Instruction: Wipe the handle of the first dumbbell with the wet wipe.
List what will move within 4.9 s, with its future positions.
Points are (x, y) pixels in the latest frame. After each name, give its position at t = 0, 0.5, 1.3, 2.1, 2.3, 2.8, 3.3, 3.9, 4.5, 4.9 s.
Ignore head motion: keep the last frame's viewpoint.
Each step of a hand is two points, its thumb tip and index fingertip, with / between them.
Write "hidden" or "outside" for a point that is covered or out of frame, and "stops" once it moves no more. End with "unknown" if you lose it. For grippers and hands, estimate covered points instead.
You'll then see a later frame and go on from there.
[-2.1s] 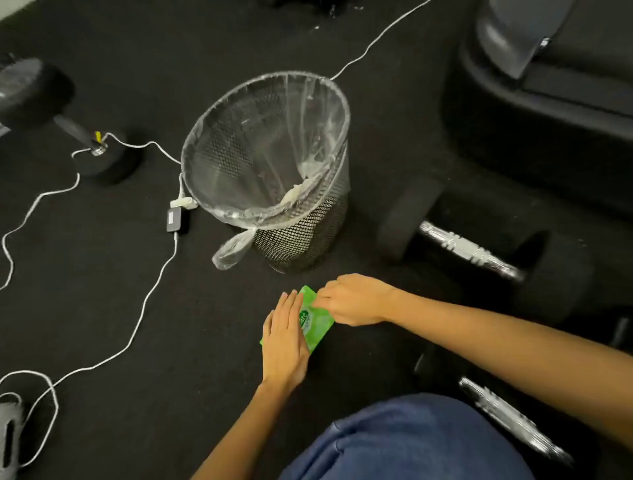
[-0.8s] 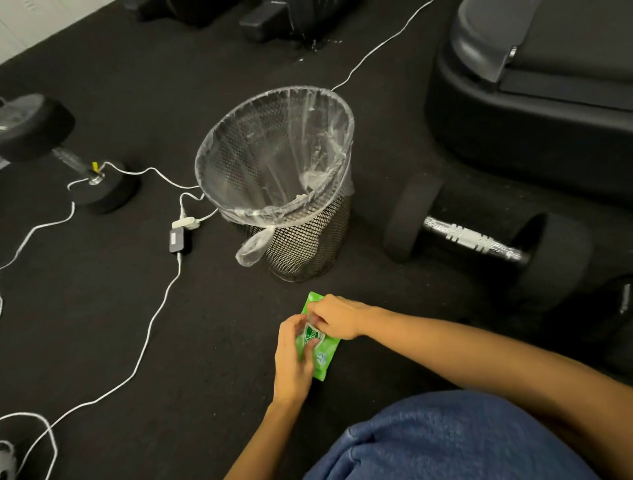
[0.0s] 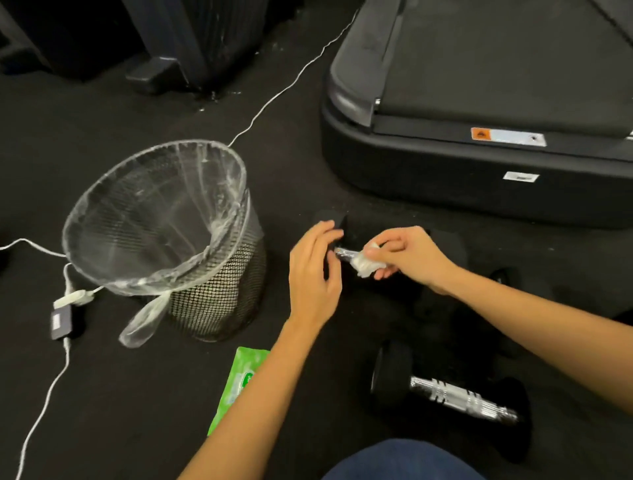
white wet wipe: (367, 263) (386, 223) (345, 230) (342, 256) (347, 263) (339, 266) (343, 275) (357, 264) (350, 260) (349, 265)
left hand: (329, 255)/(337, 232) (332, 226)/(330, 208) (332, 226)/(330, 210) (337, 221)/(333, 206) (335, 225)/(332, 209) (329, 240)/(327, 219) (327, 246)/(325, 224) (337, 212)/(337, 204) (335, 215)/(336, 207) (333, 218)/(336, 208)
right hand: (365, 251)/(364, 253) (372, 200)/(370, 216) (354, 234)/(346, 229) (356, 266)/(343, 239) (358, 265)/(350, 251) (345, 273)/(337, 250) (352, 275)/(342, 258) (367, 270)/(354, 254) (362, 266)/(348, 242) (355, 267)/(345, 248)

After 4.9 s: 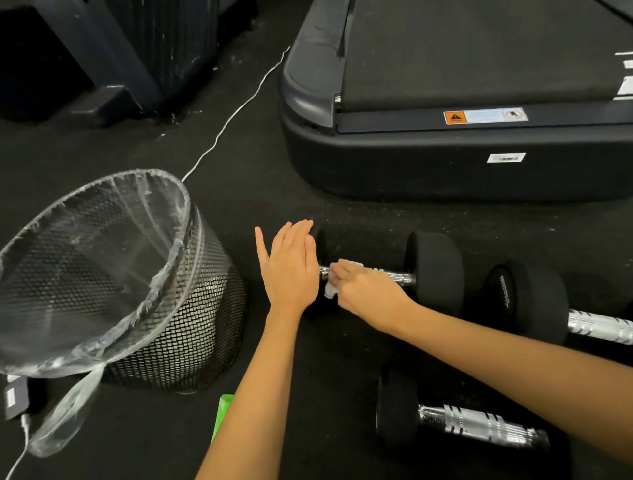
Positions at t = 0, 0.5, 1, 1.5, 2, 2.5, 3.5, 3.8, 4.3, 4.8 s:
white wet wipe: (332, 284) (324, 274) (325, 278) (326, 281) (327, 285) (338, 281) (341, 283) (326, 284) (350, 279) (374, 275)
left hand: (304, 236)/(308, 223) (306, 233)/(309, 221) (307, 233)/(310, 223) (307, 236)/(309, 224) (307, 236)/(309, 223) (308, 237)/(310, 223) (309, 240)/(309, 226) (309, 241)/(309, 226) (349, 281)/(353, 231) (371, 293)/(362, 262)
right hand: (338, 286)/(325, 265) (328, 273)/(317, 255) (330, 272)/(323, 258) (333, 279)/(321, 259) (338, 285)/(318, 259) (345, 286)/(326, 265) (346, 290)/(330, 274) (334, 278)/(328, 268) (356, 284)/(349, 278) (425, 239)/(428, 215)

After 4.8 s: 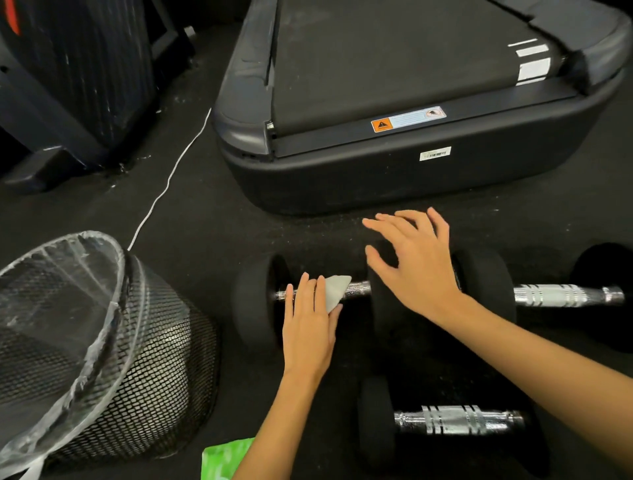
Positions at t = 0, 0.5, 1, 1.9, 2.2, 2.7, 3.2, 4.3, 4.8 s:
white wet wipe: (335, 290) (342, 291) (355, 300) (359, 317) (361, 323) (360, 310) (360, 298) hidden (357, 289)
black dumbbell with chrome handle: (322, 292) (322, 292) (322, 292) (323, 319) (322, 313) (322, 303) (322, 291) (321, 280) (321, 287)
left hand: (336, 308)/(321, 279) (325, 310)/(330, 276) (352, 310)/(354, 279) (350, 319)/(360, 301) (354, 334)/(363, 302) (357, 309)/(357, 280) (350, 304)/(352, 269) (353, 284)/(352, 251) (346, 305)/(348, 272)
right hand: (370, 248)/(369, 223) (369, 258)/(370, 233) (369, 260)/(370, 235) (362, 299)/(375, 269) (364, 286)/(367, 249) (359, 264)/(363, 238) (359, 267)/(364, 235) (357, 243)/(359, 221) (360, 260)/(361, 234)

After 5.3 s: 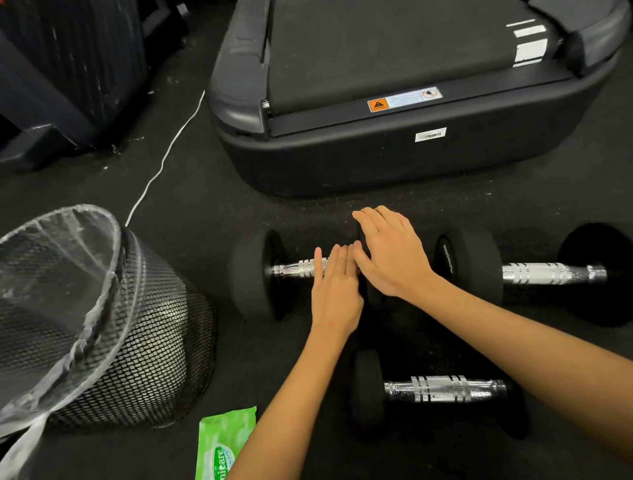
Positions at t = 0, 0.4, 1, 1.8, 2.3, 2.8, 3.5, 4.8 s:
white wet wipe: (352, 268) (353, 270) (355, 272) (353, 267) (351, 267) (333, 268) (349, 275) (357, 272)
left hand: (345, 284)/(350, 246) (344, 283)/(346, 248) (344, 292)/(350, 260) (340, 276)/(352, 257) (329, 295)/(346, 255) (319, 299)/(324, 257) (333, 290)/(344, 261) (346, 275)/(354, 254)
right hand: (354, 241)/(357, 213) (356, 245)/(358, 217) (368, 242)/(358, 221) stops

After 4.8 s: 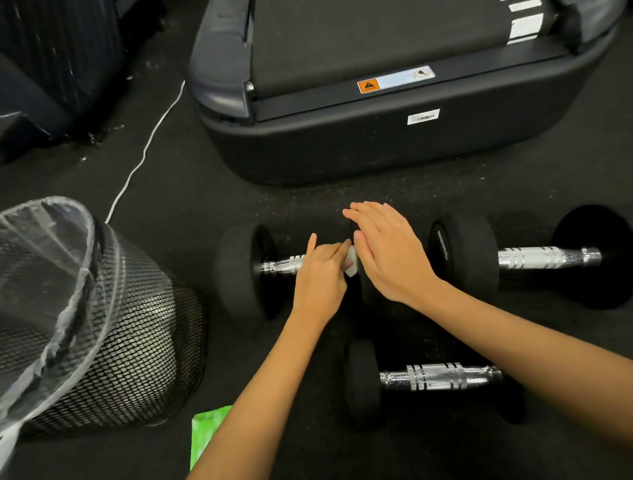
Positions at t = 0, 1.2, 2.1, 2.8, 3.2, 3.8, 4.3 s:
white wet wipe: (350, 261) (349, 253) (348, 255) (300, 259) (300, 258) (322, 262) (340, 267)
left hand: (339, 264)/(347, 243) (339, 261)/(346, 261) (336, 262)/(348, 253) (288, 295)/(291, 250) (290, 289)/(286, 246) (305, 282)/(313, 251) (317, 288)/(332, 253)

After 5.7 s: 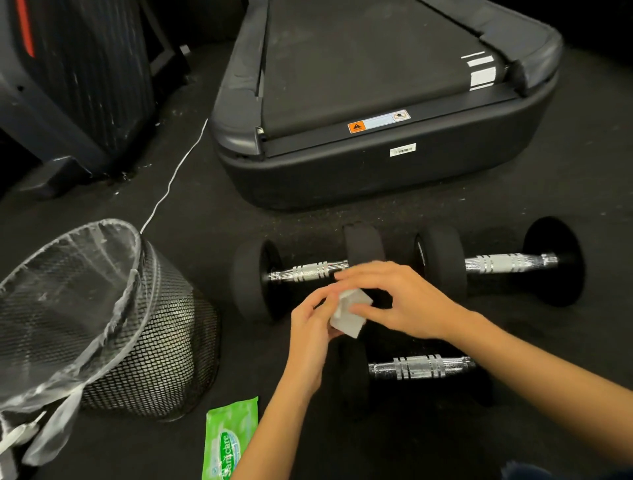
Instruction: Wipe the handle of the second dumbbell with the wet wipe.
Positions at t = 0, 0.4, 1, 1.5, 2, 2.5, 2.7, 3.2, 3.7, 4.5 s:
white wet wipe: (350, 312) (373, 322) (380, 323) (397, 328) (398, 341) (396, 346) (404, 342) (389, 366) (392, 374) (404, 371)
left hand: (335, 292)/(350, 287) (384, 320)/(379, 314) (364, 320)/(372, 319) (383, 330)/(382, 321) (370, 330)/(381, 317) (392, 349)/(379, 308) (361, 341)/(360, 321) (354, 361)/(356, 336) (358, 356)/(357, 333) (363, 353)/(362, 337)
right hand: (350, 306)/(329, 281) (387, 293)/(378, 294) (394, 323)/(383, 311) (400, 334)/(387, 325) (410, 332)/(392, 321) (401, 337)/(381, 329) (406, 335)/(391, 321) (409, 383)/(385, 358) (391, 404)/(372, 376) (399, 373)/(382, 353)

